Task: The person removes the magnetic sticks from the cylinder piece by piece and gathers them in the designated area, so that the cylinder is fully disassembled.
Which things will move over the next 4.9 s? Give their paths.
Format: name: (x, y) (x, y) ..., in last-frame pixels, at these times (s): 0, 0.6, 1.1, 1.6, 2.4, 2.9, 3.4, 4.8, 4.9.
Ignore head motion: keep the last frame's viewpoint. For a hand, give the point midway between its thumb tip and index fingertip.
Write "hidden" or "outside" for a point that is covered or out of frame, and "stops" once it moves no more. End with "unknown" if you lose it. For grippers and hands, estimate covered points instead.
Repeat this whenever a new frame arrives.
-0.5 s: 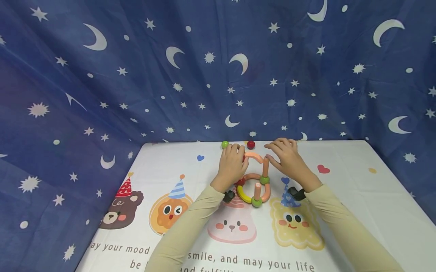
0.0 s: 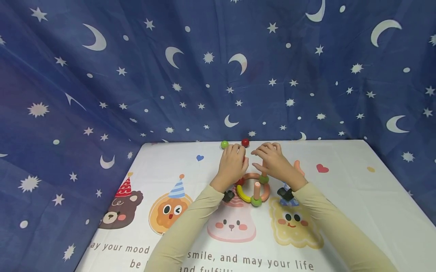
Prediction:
curved peach magnetic stick: hidden hidden (247, 160) (247, 161) (252, 158) (252, 158) (252, 160) (258, 161) (259, 161)
right hand: (252, 160) (245, 161) (246, 162) (246, 163) (254, 160) (256, 161) (257, 162) (265, 165) (266, 165)

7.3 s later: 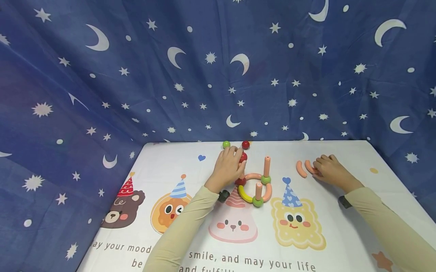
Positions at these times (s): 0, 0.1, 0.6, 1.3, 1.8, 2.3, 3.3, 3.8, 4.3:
right hand: (315, 173) (315, 174) (314, 176) (289, 159) (256, 166) (248, 171) (248, 170) (248, 168) (256, 163)

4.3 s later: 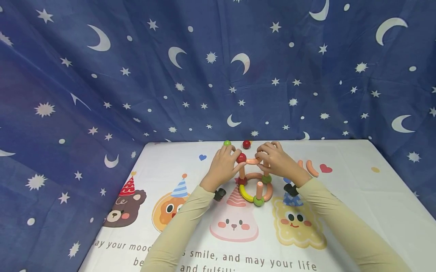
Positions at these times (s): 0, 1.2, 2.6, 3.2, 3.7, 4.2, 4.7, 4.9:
curved peach magnetic stick: (252, 162) (255, 163) (256, 162) (259, 164) (271, 161) (300, 157) (319, 158) (320, 160)
right hand: (257, 162) (263, 162) (264, 161) (266, 167) (276, 165) (306, 163) (325, 165) (325, 166)

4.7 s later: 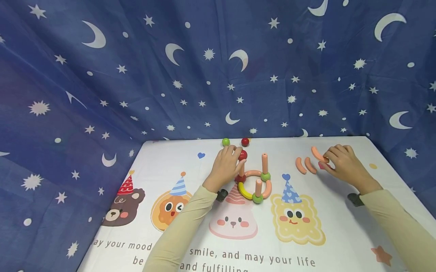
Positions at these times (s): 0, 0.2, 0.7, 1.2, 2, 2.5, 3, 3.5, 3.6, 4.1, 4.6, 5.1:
curved peach magnetic stick: (318, 156) (318, 157) (317, 161) (318, 162) stops
right hand: (323, 162) (323, 163) (323, 166) (322, 168) (321, 166) (289, 153) (246, 157) (242, 158) (242, 158) (243, 160) (245, 160) (250, 158)

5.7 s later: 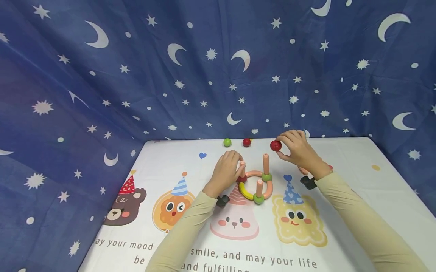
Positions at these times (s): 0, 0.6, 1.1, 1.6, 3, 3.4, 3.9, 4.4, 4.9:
red magnetic ball: (276, 146) (276, 166) (271, 154) (276, 143) stops
straight peach magnetic stick: (259, 189) (259, 189) (259, 189) (259, 189) (249, 191) (242, 194) stops
straight peach magnetic stick: (266, 165) (266, 165) (266, 165) (266, 165) (266, 165) (266, 165) (261, 166) (254, 170) (253, 170)
left hand: (242, 162) (241, 162) (242, 162) (242, 162) (243, 186) (230, 192) (230, 178) (241, 164) (229, 163)
right hand: (276, 148) (276, 167) (271, 155) (275, 153) (271, 173) (267, 172) (262, 173) (259, 175) (258, 175)

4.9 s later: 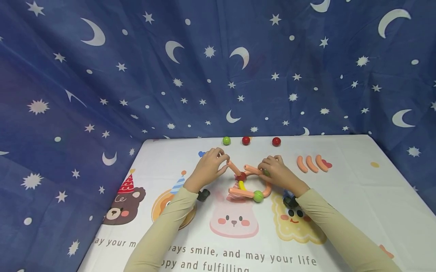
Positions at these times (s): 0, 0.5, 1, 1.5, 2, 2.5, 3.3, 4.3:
straight peach magnetic stick: (234, 168) (235, 168) (225, 172) (227, 175) (228, 175) (226, 176) (226, 177) (208, 161)
straight peach magnetic stick: (253, 169) (248, 172) (247, 174) (246, 174) stops
left hand: (228, 162) (229, 163) (214, 170) (219, 174) (220, 176) (219, 175) (218, 176) (202, 162)
right hand: (258, 174) (248, 175) (253, 176) (247, 177) (241, 178) stops

